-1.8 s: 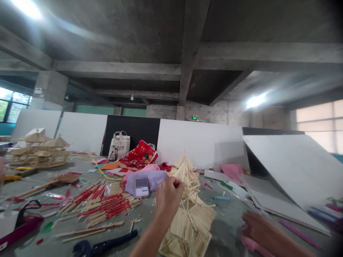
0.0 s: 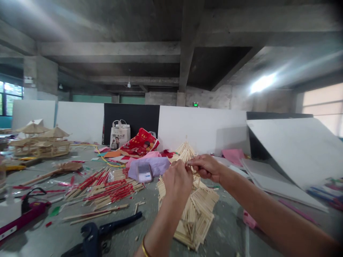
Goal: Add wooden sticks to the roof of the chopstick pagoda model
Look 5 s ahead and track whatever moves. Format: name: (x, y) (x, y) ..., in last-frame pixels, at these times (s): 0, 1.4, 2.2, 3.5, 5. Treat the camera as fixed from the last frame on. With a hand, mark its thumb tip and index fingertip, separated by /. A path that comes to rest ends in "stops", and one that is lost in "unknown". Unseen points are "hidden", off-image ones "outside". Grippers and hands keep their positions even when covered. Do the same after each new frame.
left hand: (186, 166)/(184, 168) (180, 178)/(183, 175) (180, 177)/(184, 175) (182, 177)/(185, 177) (183, 177)/(184, 177)

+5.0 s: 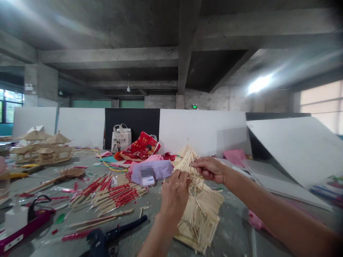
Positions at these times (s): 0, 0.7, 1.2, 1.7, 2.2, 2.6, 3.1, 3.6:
left hand: (188, 180)/(189, 180) (187, 179)/(188, 177) (186, 179)/(188, 178) (187, 179)/(188, 179) (186, 181)/(187, 177) (185, 180)/(185, 176) stops

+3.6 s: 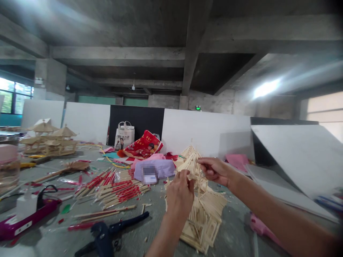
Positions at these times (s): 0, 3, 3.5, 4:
short wooden stick: (143, 209) (149, 201) (172, 195) (199, 187)
left hand: (190, 180)/(190, 174) (153, 192)/(149, 202) unknown

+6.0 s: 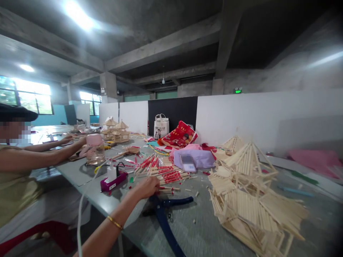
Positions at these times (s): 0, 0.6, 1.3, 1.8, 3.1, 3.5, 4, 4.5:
long wooden chopstick: (162, 190) (232, 194) (264, 187) (257, 179) (254, 178) stops
left hand: (157, 189)/(158, 190) (236, 186)/(230, 184) (265, 199)/(264, 204) (257, 193)/(260, 202) (252, 190)/(255, 199) (254, 182)/(257, 194) (252, 184)/(259, 195) (253, 183)/(259, 196)

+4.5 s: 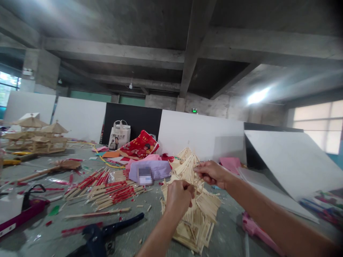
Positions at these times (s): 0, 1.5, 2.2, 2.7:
left hand: (191, 187)/(195, 197) (193, 187)/(197, 196) (194, 186)/(196, 196) (195, 184)/(197, 189)

